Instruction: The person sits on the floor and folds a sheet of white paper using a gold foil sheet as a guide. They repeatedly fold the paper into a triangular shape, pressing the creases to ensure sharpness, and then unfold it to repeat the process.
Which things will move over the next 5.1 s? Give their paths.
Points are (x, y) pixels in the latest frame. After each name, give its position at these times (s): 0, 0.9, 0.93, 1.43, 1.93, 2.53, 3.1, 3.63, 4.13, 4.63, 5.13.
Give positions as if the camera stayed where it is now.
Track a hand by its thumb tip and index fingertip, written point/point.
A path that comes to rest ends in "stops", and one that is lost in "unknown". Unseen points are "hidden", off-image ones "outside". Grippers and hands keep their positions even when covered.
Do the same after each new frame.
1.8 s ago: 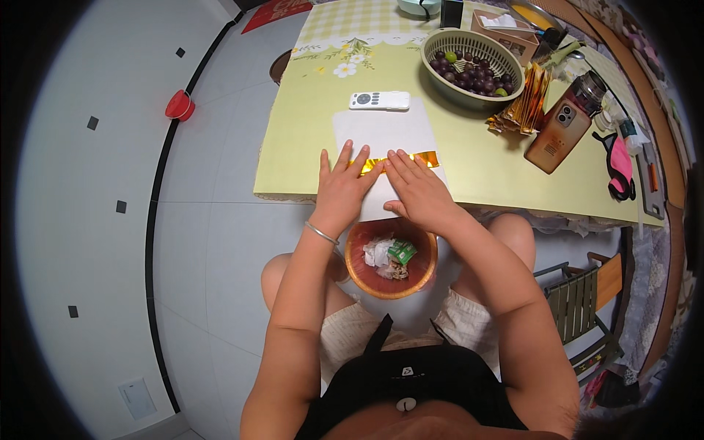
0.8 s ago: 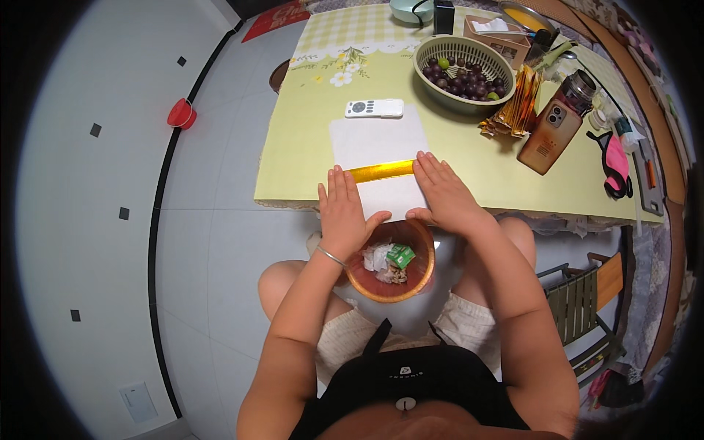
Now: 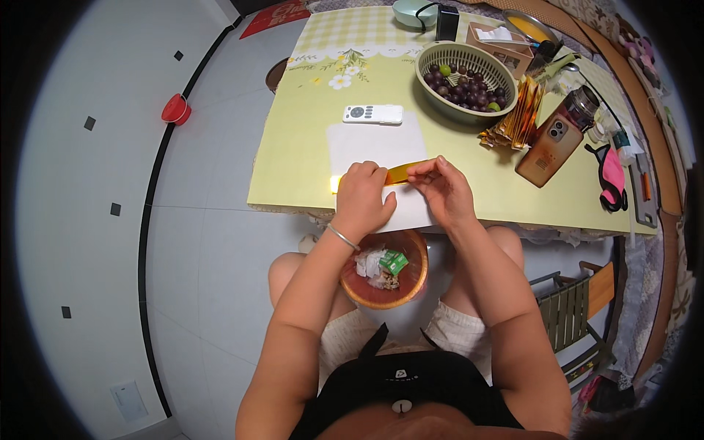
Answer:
gold foil sheet with white backing: (392, 178) (397, 155) (405, 162) (388, 176) (379, 179) (386, 190) (385, 181) (388, 180) (388, 179) (383, 179) (383, 172)
left hand: (388, 192)/(385, 173) (354, 162)/(367, 155) (351, 165)/(366, 159) (404, 240)/(390, 195) (370, 224)/(370, 219) (366, 207)/(362, 202) (374, 193)/(368, 175) (410, 225)/(384, 178) unknown
right hand: (441, 157)/(420, 169) (420, 166)/(439, 129) (420, 165)/(439, 124) (418, 200)/(412, 192) (416, 212)/(411, 205) (417, 185)/(414, 178) (417, 171)/(424, 166) (413, 167)/(421, 161) (413, 166)/(421, 164) (415, 166)/(421, 146) (370, 218)/(380, 165)

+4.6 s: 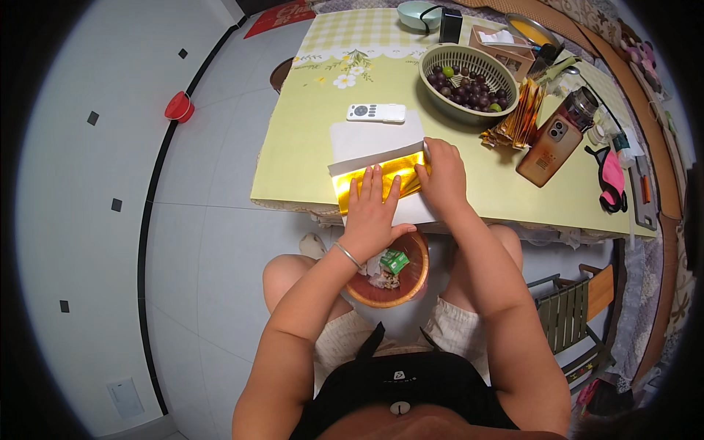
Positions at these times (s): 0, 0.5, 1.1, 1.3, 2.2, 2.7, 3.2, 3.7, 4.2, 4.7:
left hand: (413, 226)/(394, 176) (400, 215)/(397, 170) (386, 212)/(361, 163) (389, 209)/(359, 164) (380, 200)/(369, 166) (383, 200)/(381, 186) (381, 202)/(380, 190) (392, 204)/(380, 180) (392, 210)/(382, 181) (394, 207)/(391, 184)
right hand: (418, 165)/(424, 145) (373, 215)/(384, 163) (390, 210)/(403, 165) (391, 212)/(404, 164) (418, 204)/(419, 171) (422, 201)/(417, 177) (419, 196)/(415, 170) (412, 199)/(409, 162) (413, 211)/(409, 170) (420, 194)/(414, 176)

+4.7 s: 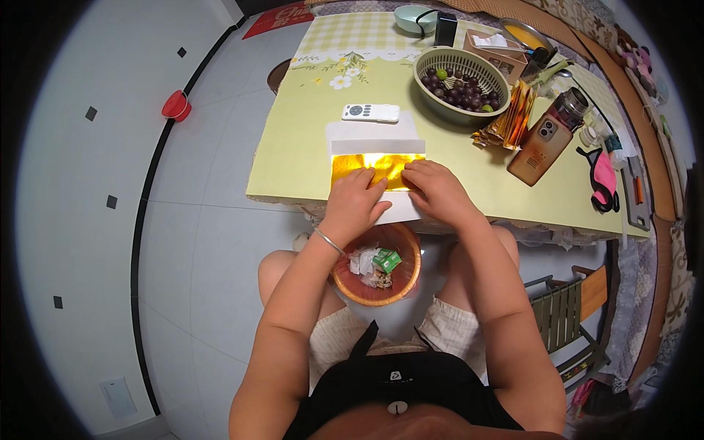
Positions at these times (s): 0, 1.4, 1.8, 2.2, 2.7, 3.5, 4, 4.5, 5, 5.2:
gold foil sheet with white backing: (381, 168) (369, 167) (367, 166) (367, 166) (368, 166) (368, 182) (376, 172) stops
left hand: (387, 205)/(385, 182) (378, 184)/(370, 188) (379, 181)/(370, 186) (379, 180)/(370, 186) (374, 184)/(365, 189) (338, 201)/(345, 188) (364, 195)/(363, 190) (348, 183)/(344, 169) stops
right hand: (412, 191)/(407, 174) (399, 170)/(408, 169) (392, 194)/(393, 165) (382, 221)/(388, 173) (382, 228)/(383, 177) (401, 208)/(392, 198) (382, 202)/(390, 192) (384, 192)/(393, 192) (384, 192)/(390, 187) (385, 190)/(375, 173)

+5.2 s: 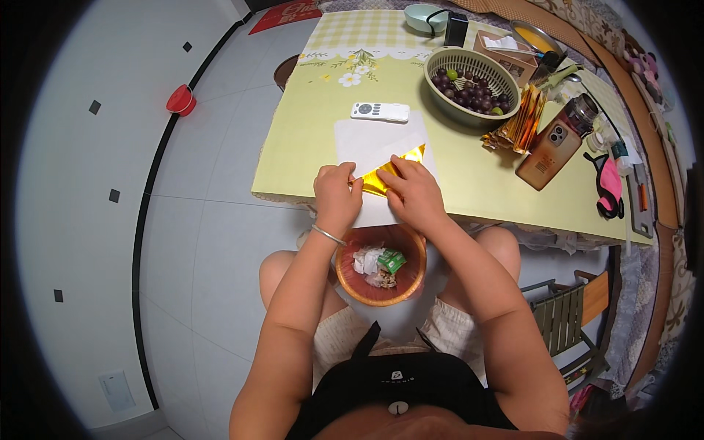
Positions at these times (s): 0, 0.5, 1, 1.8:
gold foil sheet with white backing: (381, 174) (380, 175) (385, 175) (394, 179)
left hand: (358, 181)/(355, 168) (364, 197)/(364, 189) (374, 183)/(359, 162) (381, 188)/(385, 167)
right hand: (393, 190)/(384, 172) (393, 190)/(381, 169) (407, 174)/(406, 153) (407, 174)/(399, 163)

